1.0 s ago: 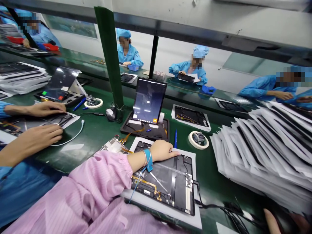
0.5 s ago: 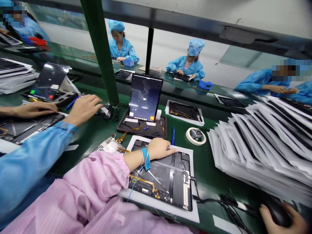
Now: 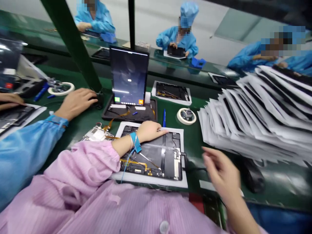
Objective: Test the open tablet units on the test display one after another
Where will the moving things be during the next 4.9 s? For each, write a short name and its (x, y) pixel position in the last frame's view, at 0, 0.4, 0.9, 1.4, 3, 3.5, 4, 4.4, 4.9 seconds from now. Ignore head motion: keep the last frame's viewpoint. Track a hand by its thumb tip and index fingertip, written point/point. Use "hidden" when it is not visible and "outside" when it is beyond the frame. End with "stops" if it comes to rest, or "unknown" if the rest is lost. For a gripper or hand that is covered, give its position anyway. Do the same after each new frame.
black cable with USB adapter plug: (186, 162) (209, 159) (186, 157) (185, 158) (187, 158) (187, 158) (187, 158) (185, 158) hidden
left hand: (169, 132)/(157, 135) (169, 132)/(156, 136) (170, 133)/(157, 136) (169, 133)/(156, 137) (170, 133)/(158, 135) (170, 133)/(158, 135) (170, 133)/(158, 135) (170, 133)/(158, 135) (131, 94)/(133, 92)

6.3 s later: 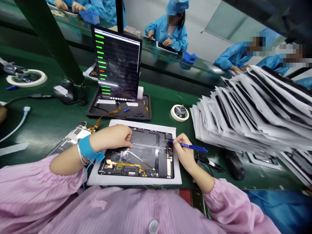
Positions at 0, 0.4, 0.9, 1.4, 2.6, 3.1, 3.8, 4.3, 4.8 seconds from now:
open tablet unit on white foam sheet: (139, 153) (139, 153) (139, 153) (136, 157) (171, 75) (173, 78) (162, 81) (185, 81) (185, 81)
blue pen: (190, 146) (195, 148) (159, 114) stops
orange flex ribbon cable: (128, 143) (128, 143) (126, 141) (125, 143) hidden (117, 131) (117, 131) (117, 131) hidden
left hand: (132, 146)/(126, 143) (130, 145)/(126, 145) (126, 142)/(127, 145) (129, 143)/(127, 144) (133, 115)/(133, 116) (158, 159)/(157, 135) (155, 165)/(156, 136) (204, 168)/(205, 166) outside
right hand: (175, 140)/(177, 144) (178, 138)/(178, 140) (173, 93)/(172, 94) (156, 130)/(161, 127) (204, 78)/(217, 61) (170, 90)/(170, 91) (157, 101)/(160, 92) outside outside

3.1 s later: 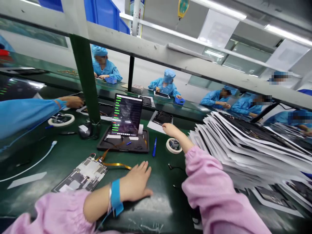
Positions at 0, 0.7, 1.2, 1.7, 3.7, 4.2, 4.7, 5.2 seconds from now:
open tablet unit on white foam sheet: (162, 119) (156, 121) (166, 124) (166, 124) (166, 124) hidden hidden hidden
open tablet unit on white foam sheet: hidden (241, 126) (248, 130) (263, 129) (203, 175) (140, 186) stops
orange flex ribbon cable: (117, 165) (117, 165) (117, 165) hidden hidden (127, 143) (125, 164) (128, 173)
left hand: (153, 192)/(153, 166) (150, 200)/(152, 168) (188, 191)/(191, 191) (248, 121)/(253, 126) (168, 150)/(170, 155) (125, 148)/(125, 146) (125, 163)/(128, 164) (124, 172)/(125, 173)
right hand: (162, 127)/(162, 127) (153, 135)/(155, 129) (251, 139)/(251, 136) (267, 123)/(268, 126) (255, 183)/(235, 163) (166, 181)/(162, 174) (130, 174)/(130, 171) (129, 172)/(131, 173)

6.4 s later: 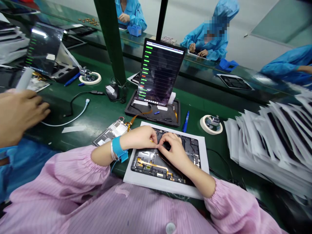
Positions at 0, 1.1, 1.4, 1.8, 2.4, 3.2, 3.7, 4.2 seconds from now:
orange flex ribbon cable: (156, 146) (151, 144) stops
black charging cable: hidden hidden (224, 168) (213, 171) (212, 173) (214, 177) (211, 169) (213, 175)
left hand: (158, 146)/(156, 146) (194, 132)/(188, 125) (190, 142)/(185, 139) (188, 142)/(183, 139) (192, 143)/(184, 143) (196, 142)/(189, 143) (194, 142)/(187, 141) (192, 142)/(186, 142)
right hand: (159, 145)/(160, 146) (175, 163)/(174, 161) (227, 176)/(222, 171) (216, 172)/(209, 172) (212, 175)/(207, 171) (214, 177)/(208, 173) (213, 176)/(207, 167) (217, 177)/(209, 172)

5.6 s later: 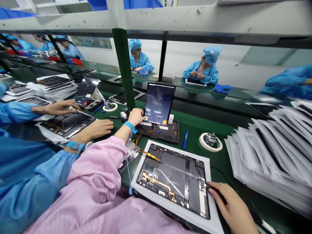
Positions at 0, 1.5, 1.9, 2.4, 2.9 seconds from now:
black charging cable: (210, 186) (211, 188) (214, 188) (219, 180) (213, 188)
left hand: (146, 118)/(143, 116) (175, 132)/(178, 124) (193, 157)/(187, 159) (191, 157)/(184, 159) (191, 158)/(184, 159)
right hand: (212, 191)/(208, 185) (210, 192)/(206, 181) (212, 194)/(206, 182) (220, 183)/(214, 179) (213, 185)/(212, 185)

